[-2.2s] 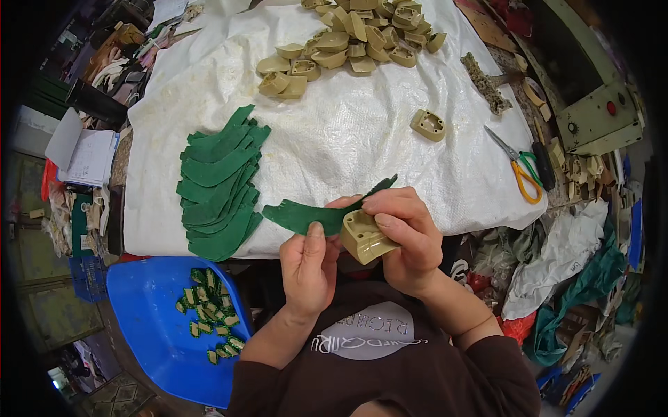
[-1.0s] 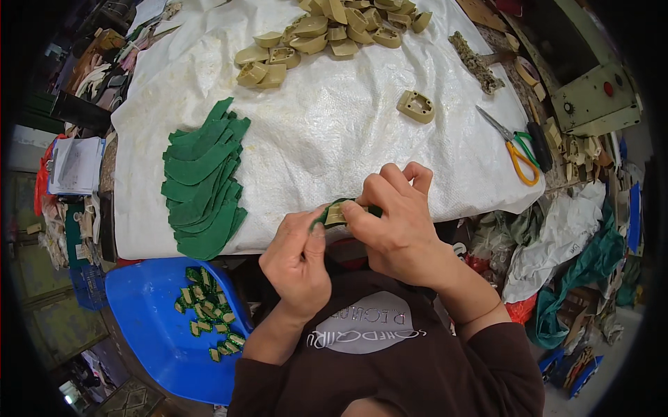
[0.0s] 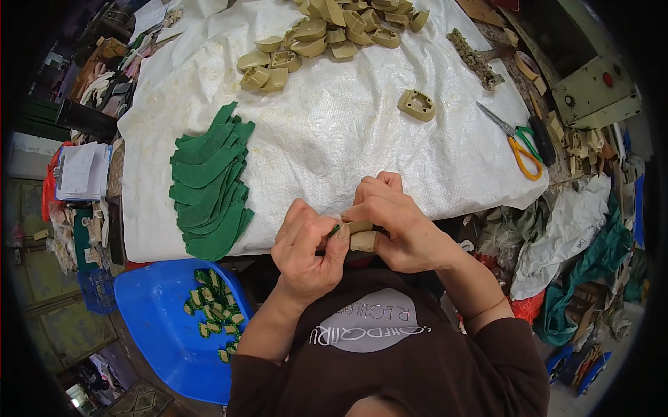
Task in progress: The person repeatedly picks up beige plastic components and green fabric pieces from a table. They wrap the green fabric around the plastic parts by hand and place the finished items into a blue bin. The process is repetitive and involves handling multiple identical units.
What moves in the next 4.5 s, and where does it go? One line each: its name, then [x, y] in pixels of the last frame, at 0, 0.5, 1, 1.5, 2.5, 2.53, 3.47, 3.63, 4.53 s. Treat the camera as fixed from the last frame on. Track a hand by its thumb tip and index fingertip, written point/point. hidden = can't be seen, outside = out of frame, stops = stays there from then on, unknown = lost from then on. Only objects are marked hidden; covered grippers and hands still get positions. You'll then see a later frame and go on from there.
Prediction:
beige plastic heel block: [353, 229] [322, 216] [353, 236] [357, 225] [352, 216] [353, 214] [370, 215] [362, 226] [347, 228]
green glitter fabric strip: [333, 231] [312, 201] [361, 212] [350, 213] [342, 221] [343, 220] [352, 211] [345, 217] [340, 208]
left hand: [348, 226]/[336, 227] [318, 229]/[314, 226] [345, 247]/[344, 247] [352, 239]/[351, 250] [350, 221]/[338, 215] [353, 221]/[341, 215] [361, 250]/[359, 218] [345, 237]/[345, 183] [325, 219]/[321, 173]
right hand: [363, 239]/[347, 227] [357, 248]/[338, 220] [396, 204]/[375, 195] [384, 226]/[358, 206] [367, 211]/[355, 189] [363, 215]/[354, 199] [377, 231]/[368, 172] [370, 250]/[358, 192] [357, 225]/[330, 202]

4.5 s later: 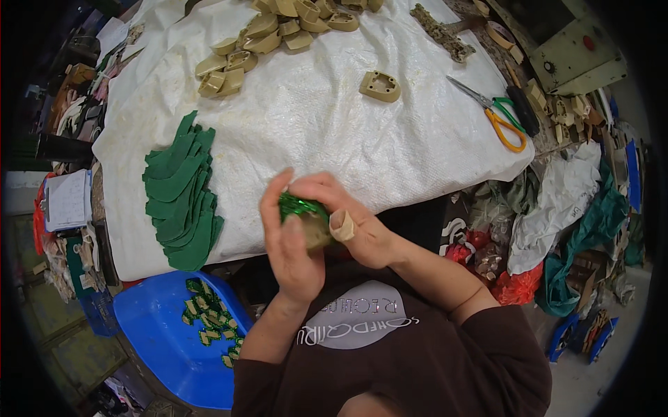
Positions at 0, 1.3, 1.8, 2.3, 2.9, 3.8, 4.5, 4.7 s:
beige plastic heel block: [311, 226] [321, 230] [320, 228] [313, 212] [240, 248] hidden hidden hidden
green glitter fabric strip: [301, 206] [316, 245] [325, 243] [324, 224] [250, 244] hidden hidden hidden
green glitter fabric strip: [177, 155] [177, 155] [177, 155] [177, 155] [177, 155] [205, 123] [284, 124] [291, 182]
left hand: [284, 221]/[280, 171] [316, 240]/[305, 199] [332, 235]/[302, 216] [327, 209]/[296, 211] [262, 244]/[216, 242] [223, 232]/[193, 211] [172, 241]/[174, 204] [246, 240]/[229, 188]
right hand: [321, 222]/[291, 201] [323, 201]/[313, 200] [331, 197]/[309, 204] [326, 185]/[300, 179] [263, 219]/[237, 194] [229, 147]/[220, 140] [311, 144]/[304, 131] [333, 172]/[314, 168]

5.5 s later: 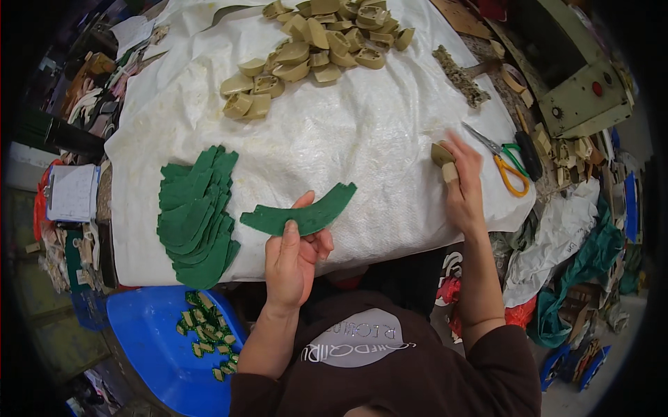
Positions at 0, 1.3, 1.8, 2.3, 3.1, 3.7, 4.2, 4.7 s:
beige plastic heel block: [443, 155] [329, 242] [326, 241] [338, 245] [292, 242] [334, 256] [322, 253] [329, 250]
green glitter fabric strip: [302, 219] [306, 239] [322, 230] [325, 246] [297, 215] [336, 240] [333, 242] [345, 246]
left hand: [288, 221]/[312, 196] [303, 251]/[316, 221] [311, 252]/[314, 236] [323, 250]/[319, 238] [284, 261]/[282, 261] [327, 270]/[325, 275] [318, 268]/[314, 269] [328, 262]/[316, 262]
right hand: [447, 166]/[447, 140] [343, 246]/[332, 233] [352, 257]/[334, 248] [352, 255]/[333, 245] [345, 266]/[342, 237] [369, 249]/[342, 237] [354, 240]/[338, 229] [340, 240]/[322, 202]

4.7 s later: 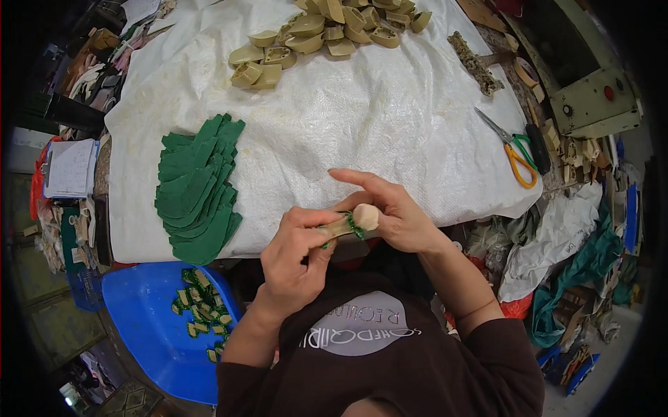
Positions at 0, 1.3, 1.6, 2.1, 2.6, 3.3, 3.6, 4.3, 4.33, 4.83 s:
beige plastic heel block: [338, 226] [349, 226] [335, 234] [344, 253] [323, 228] [330, 226] [337, 238] [344, 227] [344, 226] [334, 224]
green glitter fabric strip: [354, 224] [331, 226] [318, 220] [322, 233] [312, 214] [329, 245] [334, 253] [355, 239] [356, 237] [347, 232]
left hand: [337, 239]/[324, 238] [328, 244]/[320, 183] [323, 235]/[319, 198] [319, 245]/[315, 187] [318, 236]/[301, 185] [350, 246]/[325, 201] [337, 244]/[330, 209] [353, 225]/[330, 216] [351, 224]/[327, 215] [343, 219]/[313, 218]
right hand: [350, 216]/[331, 177] [358, 250]/[358, 179] [338, 264]/[334, 214] [333, 234]/[320, 234] [339, 229]/[314, 197] [356, 209]/[338, 198] [347, 218]/[346, 221] [351, 201]/[331, 197] [354, 201]/[331, 196] [344, 213]/[325, 195]

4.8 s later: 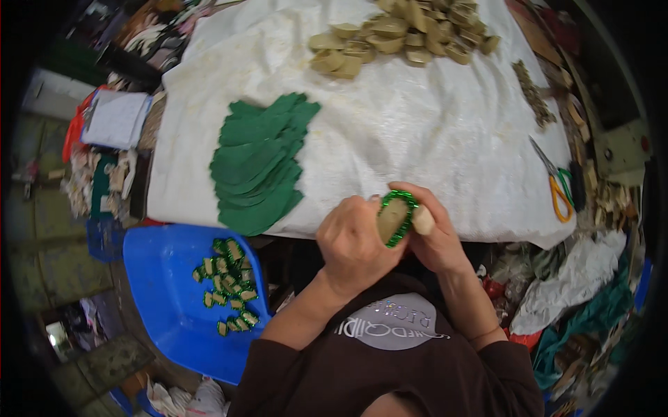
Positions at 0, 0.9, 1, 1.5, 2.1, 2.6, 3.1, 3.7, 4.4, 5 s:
green glitter fabric strip: [264, 129] [264, 129] [263, 129] [321, 203] [349, 185] [352, 185] [354, 178] [366, 205] [368, 203] [381, 199]
beige plastic heel block: hidden hidden hidden hidden hidden hidden [464, 170] [401, 226] [394, 211] [393, 208]
left hand: [402, 215]/[378, 207] [234, 238]/[216, 222] [250, 218]/[229, 193] [317, 206]/[313, 169] [338, 177]/[356, 161] [338, 178]/[360, 165] [333, 174]/[359, 160] [362, 206]/[393, 186] [349, 213]/[359, 193] [377, 223]/[382, 203]
right hand: [405, 210]/[388, 189] [280, 150]/[264, 138] [278, 154]/[268, 149] [380, 179]/[361, 174] [425, 35]/[397, 12] [444, 131]/[442, 113] [478, 180]/[470, 149] [405, 224]/[415, 213] [405, 223]/[401, 204] [413, 222]/[401, 207]

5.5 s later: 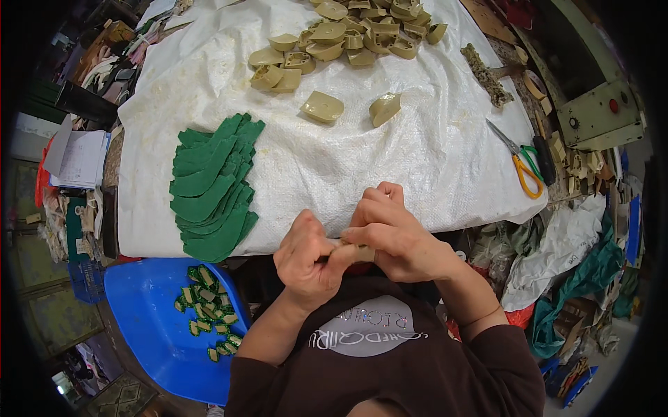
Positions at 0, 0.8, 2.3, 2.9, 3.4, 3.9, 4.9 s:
green glitter fabric strip: [348, 209] [365, 213] [338, 234] [339, 228] [339, 223] [353, 225] [316, 207]
beige plastic heel block: [339, 245] [355, 238] [351, 229] [363, 235] [358, 230] [365, 247] [333, 224]
left hand: [354, 242]/[341, 242] [341, 252]/[346, 251] [348, 235]/[334, 231] [362, 238]/[348, 229] [336, 241]/[339, 185] [336, 248]/[343, 182] [282, 227]/[303, 175]
right hand: [365, 251]/[344, 244] [400, 206]/[375, 199] [367, 228]/[350, 205] [374, 243]/[362, 224] [362, 253]/[363, 189] [353, 216]/[334, 212] [357, 214]/[336, 189]

